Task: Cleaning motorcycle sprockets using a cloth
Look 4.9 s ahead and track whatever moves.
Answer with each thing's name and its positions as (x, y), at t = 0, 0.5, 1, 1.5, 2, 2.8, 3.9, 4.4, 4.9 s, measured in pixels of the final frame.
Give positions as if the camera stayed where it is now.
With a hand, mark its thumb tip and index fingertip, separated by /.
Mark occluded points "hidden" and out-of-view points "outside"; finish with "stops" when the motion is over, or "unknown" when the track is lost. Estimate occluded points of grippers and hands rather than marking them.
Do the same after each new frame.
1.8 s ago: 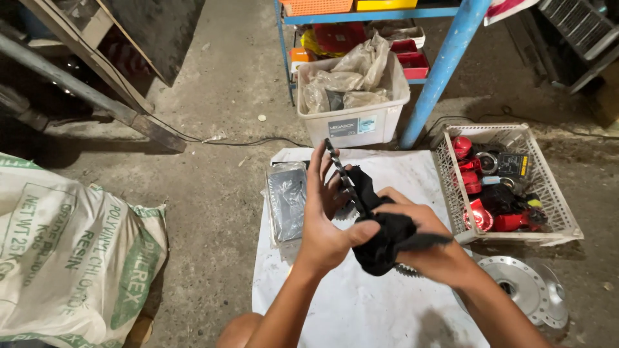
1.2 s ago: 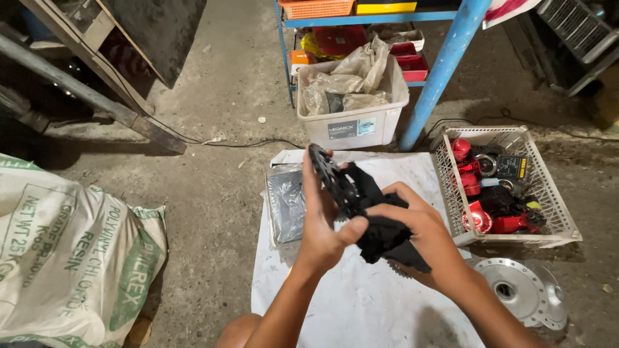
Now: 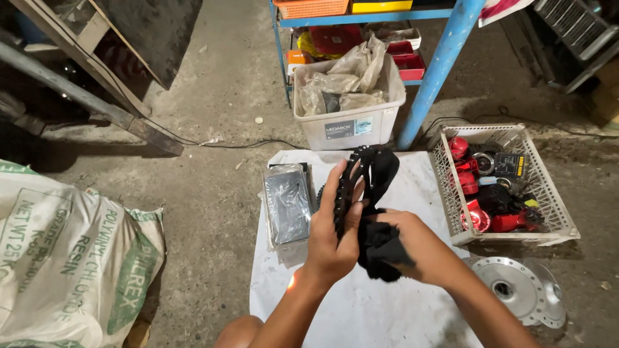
large black sprocket: (352, 193) (340, 190) (357, 206) (365, 211) (357, 208) (363, 211) stops
black cloth: (380, 230) (409, 214) (405, 194) (403, 203) (399, 200) (405, 199) (407, 203) (393, 202) (401, 206)
left hand: (354, 204)/(340, 161) (327, 192)/(313, 153) (347, 202)/(345, 159) (354, 205)/(359, 165) (339, 197)/(342, 157) (349, 202)/(352, 159) (353, 204)/(359, 165) (347, 199)/(349, 161) (351, 202)/(355, 163)
right hand: (375, 259)/(371, 249) (416, 215)/(413, 205) (398, 206)/(400, 190) (397, 220)/(392, 188) (401, 217)/(391, 188) (395, 218)/(393, 199) (391, 221)/(399, 205) (407, 214)/(393, 176) (392, 201)/(388, 190)

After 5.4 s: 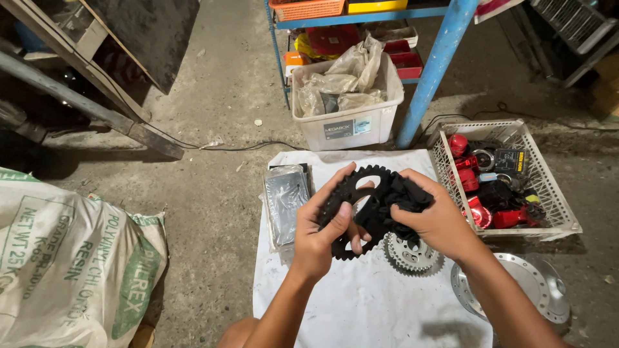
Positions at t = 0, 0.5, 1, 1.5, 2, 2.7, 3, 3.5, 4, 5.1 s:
large black sprocket: (361, 211) (357, 208) (356, 208) (368, 206) (368, 217) (355, 247) (352, 243) (351, 232) (350, 222) (370, 214)
black cloth: (403, 206) (397, 204) (396, 203) (408, 199) (409, 201) (398, 213) (394, 214) (391, 197) (381, 210) (393, 200)
left hand: (346, 204)/(351, 165) (344, 201)/(347, 162) (347, 201)/(345, 167) (354, 216)/(362, 164) (358, 193)/(367, 185) (369, 216)/(370, 204) (364, 209)/(368, 204) (347, 196)/(356, 197) (336, 192)/(348, 194) (380, 212)/(362, 183)
right hand: (390, 211)/(390, 190) (390, 202)/(381, 183) (383, 210)/(383, 185) (392, 198)/(394, 180) (394, 205)/(393, 179) (387, 231)/(373, 205) (380, 233)/(372, 207) (371, 222)/(371, 169) (386, 198)/(376, 187) (372, 203)/(378, 180)

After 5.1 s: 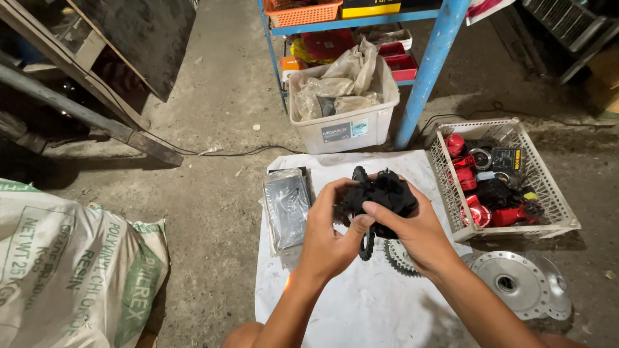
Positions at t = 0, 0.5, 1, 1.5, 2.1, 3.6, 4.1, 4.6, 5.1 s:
large black sprocket: (365, 215) (362, 223) (352, 217) (346, 205) (349, 214) (332, 201) (331, 205) (357, 205) (384, 209)
black cloth: (387, 200) (385, 205) (377, 205) (371, 206) (377, 204) (349, 199) (350, 190) (367, 186) (377, 192)
left hand: (374, 212)/(357, 184) (367, 210)/(358, 200) (351, 197)/(348, 195) (345, 196)/(346, 199) (337, 195)/(342, 201) (322, 197)/(322, 189) (318, 189)/(319, 189) (341, 186)/(332, 187) (380, 205)/(349, 193)
right hand: (367, 204)/(372, 182) (364, 210)/(369, 185) (356, 220)/(361, 184) (350, 221)/(353, 187) (361, 208)/(362, 201) (365, 245)/(364, 227) (330, 259)/(333, 212) (365, 224)/(360, 217) (387, 212)/(383, 217)

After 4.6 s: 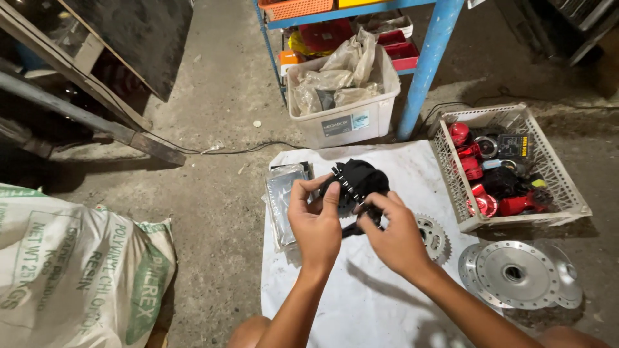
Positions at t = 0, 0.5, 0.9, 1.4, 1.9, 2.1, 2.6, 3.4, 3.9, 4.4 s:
large black sprocket: (352, 201) (379, 204) (383, 212) (392, 215) (401, 217) (411, 210) (397, 212) (419, 211) stops
black cloth: (361, 181) (371, 187) (365, 198) (376, 200) (381, 206) (384, 202) (377, 203) (386, 213) (392, 221) (386, 229)
left hand: (335, 182)/(326, 184) (374, 200)/(343, 189) (382, 203)/(352, 207) (380, 199)/(367, 222) (379, 202)/(376, 232) (382, 202)/(374, 221) (383, 209)/(369, 209) (380, 223)/(384, 227) (386, 223)/(378, 203) (387, 217)/(386, 213)
right hand: (361, 219)/(356, 213) (383, 207)/(379, 212) (388, 217)/(381, 226) (402, 211)/(395, 232) (421, 198)/(410, 221) (419, 203)/(420, 231) (403, 226)/(398, 221) (433, 206)/(435, 227) (421, 219)/(422, 210) (425, 209)/(428, 232)

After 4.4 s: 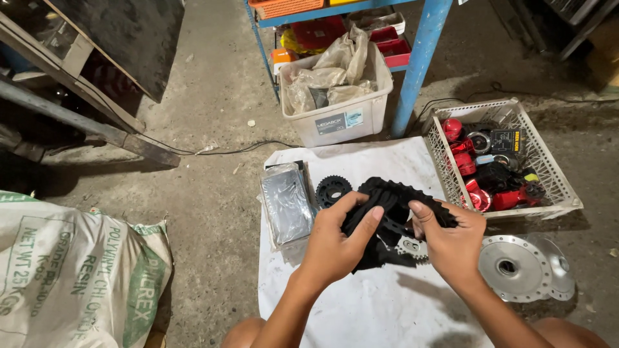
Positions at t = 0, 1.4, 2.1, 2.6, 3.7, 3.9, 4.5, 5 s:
large black sprocket: (407, 210) (422, 215) (403, 214) (370, 223) (355, 229) (364, 223) (369, 231) (386, 229)
black cloth: (375, 227) (392, 231) (333, 205) (337, 211) (312, 199) (332, 195) (339, 206) (278, 205)
left hand: (376, 215)/(375, 211) (401, 255)/(399, 224) (323, 196)/(326, 209) (357, 207)/(346, 217) (292, 177)/(303, 182) (306, 185)/(303, 175) (329, 192)/(326, 184) (226, 178)/(229, 180)
right hand: (415, 206)/(418, 229) (450, 212)/(440, 220) (418, 203)/(418, 216) (377, 232)/(372, 229) (364, 237)/(359, 247) (372, 228)/(380, 250) (374, 225)/(371, 241) (383, 220)/(389, 243)

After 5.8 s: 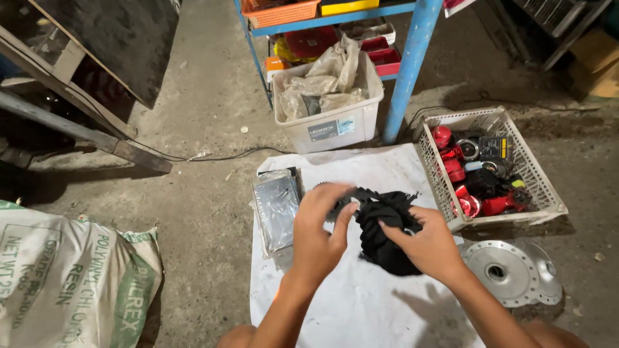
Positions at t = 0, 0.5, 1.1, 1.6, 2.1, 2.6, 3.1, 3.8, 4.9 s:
large black sprocket: (380, 218) (374, 221) (367, 221) (369, 227) (368, 227) (364, 227) (363, 229) (370, 225) (345, 218)
black cloth: (389, 235) (367, 240) (375, 241) (418, 215) (393, 261) (403, 246) (381, 226) (377, 246) (359, 222)
left hand: (356, 207)/(353, 190) (348, 207)/(354, 208) (343, 204)/(351, 208) (345, 207)/(354, 212) (348, 214)/(350, 209) (341, 210)/(345, 204) (347, 237)/(354, 207) (343, 230)/(350, 206) (313, 211)/(323, 195)
right hand: (386, 227)/(388, 225) (394, 222)/(394, 213) (396, 205)/(394, 192) (439, 191)/(436, 171) (385, 212)/(383, 195) (395, 208)/(395, 200) (368, 236)/(370, 215) (393, 204)/(391, 184) (349, 227)/(354, 196)

